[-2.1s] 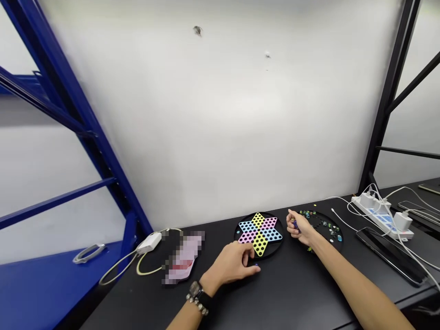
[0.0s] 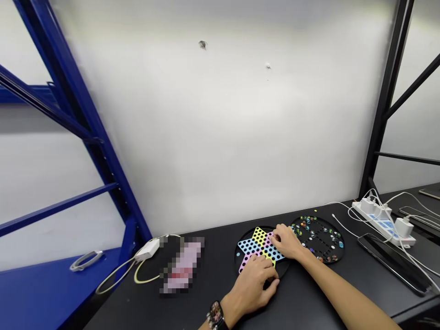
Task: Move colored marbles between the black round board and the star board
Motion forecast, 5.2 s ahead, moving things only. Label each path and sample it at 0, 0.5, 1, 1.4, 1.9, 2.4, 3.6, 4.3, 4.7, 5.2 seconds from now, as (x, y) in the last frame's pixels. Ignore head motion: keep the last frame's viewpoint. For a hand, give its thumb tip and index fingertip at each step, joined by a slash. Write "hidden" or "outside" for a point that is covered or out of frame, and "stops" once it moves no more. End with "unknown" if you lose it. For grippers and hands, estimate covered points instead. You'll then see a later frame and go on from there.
right hand: (271, 234)/(278, 241) (303, 220)/(302, 222) (300, 233)/(297, 232) (299, 231)/(304, 237) (308, 244)/(320, 247) (309, 249)/(318, 259) (317, 202)/(318, 209) (316, 205)/(316, 212) (305, 217)/(307, 223) (307, 210)/(306, 214)

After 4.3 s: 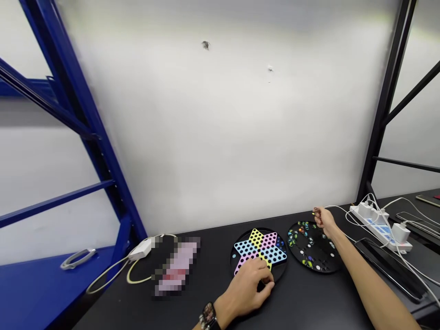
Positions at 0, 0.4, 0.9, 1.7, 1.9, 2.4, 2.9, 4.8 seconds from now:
handful of red marbles: (317, 215) hidden hidden hidden (310, 222) hidden hidden (277, 270)
left hand: (271, 284)/(271, 288) (270, 284)/(271, 288) (270, 284)/(271, 288) (270, 283)/(271, 288) (270, 282)/(271, 287) (269, 276)/(267, 285) (268, 275)/(264, 287) (267, 275)/(259, 289)
right hand: (314, 209)/(314, 215) (303, 220)/(305, 226) (305, 213)/(304, 217) (301, 218)/(303, 223) (304, 208)/(303, 216) (263, 263)/(269, 268) (265, 273)/(269, 273) (328, 246)/(335, 242)

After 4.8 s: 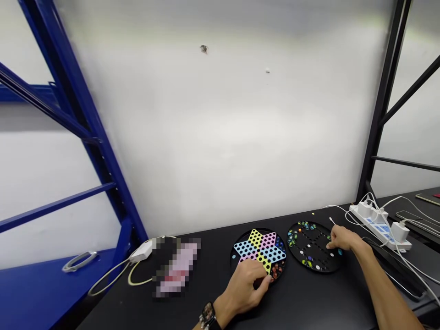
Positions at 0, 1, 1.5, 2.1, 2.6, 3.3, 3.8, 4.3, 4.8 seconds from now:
handful of clear amber marbles: hidden hidden hidden (305, 225) hidden hidden (264, 232) stops
right hand: (328, 246)/(335, 242) (298, 233)/(294, 230) (294, 224)/(297, 233) (299, 213)/(297, 221) (254, 225)/(259, 231) (256, 234)/(256, 232) (281, 220)/(280, 217) (303, 227)/(303, 224) (299, 219)/(303, 220)

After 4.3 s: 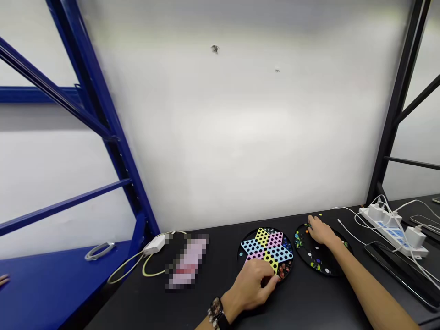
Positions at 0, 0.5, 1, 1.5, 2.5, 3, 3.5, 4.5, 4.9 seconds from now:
handful of light blue marbles: hidden hidden hidden hidden (307, 225) hidden hidden (298, 210) hidden
right hand: (310, 227)/(309, 225) (306, 219)/(310, 220) (297, 227)/(304, 234) (295, 231)/(299, 234) (299, 216)/(299, 225) (292, 239)/(297, 241) (323, 211)/(325, 221) (294, 199)/(294, 208) (239, 236)/(244, 239)

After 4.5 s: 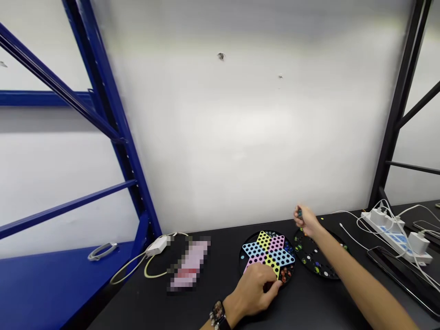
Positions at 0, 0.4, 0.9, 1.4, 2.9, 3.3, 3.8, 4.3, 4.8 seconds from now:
handful of light blue marbles: (300, 214) hidden hidden hidden hidden (253, 238) stops
right hand: (296, 203)/(296, 211) (240, 238)/(246, 242) (241, 245)/(245, 243) (241, 252)/(241, 238) (255, 236)/(253, 235) (270, 224)/(269, 219) (303, 230)/(300, 229) (299, 228)/(295, 227) (298, 232)/(296, 233)

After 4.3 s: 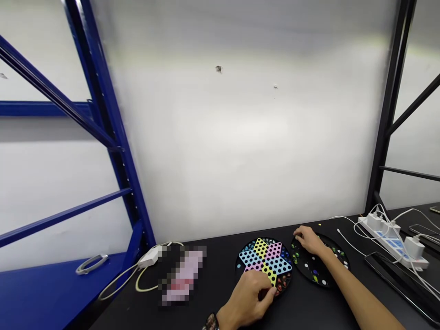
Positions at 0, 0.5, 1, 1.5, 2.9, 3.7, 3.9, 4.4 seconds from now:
right hand: (298, 234)/(294, 234) (296, 239)/(294, 239) (297, 229)/(296, 227) (310, 229)/(309, 228) (293, 255)/(299, 255) (305, 270)/(311, 268) (300, 265)/(309, 273) (299, 270)/(303, 275)

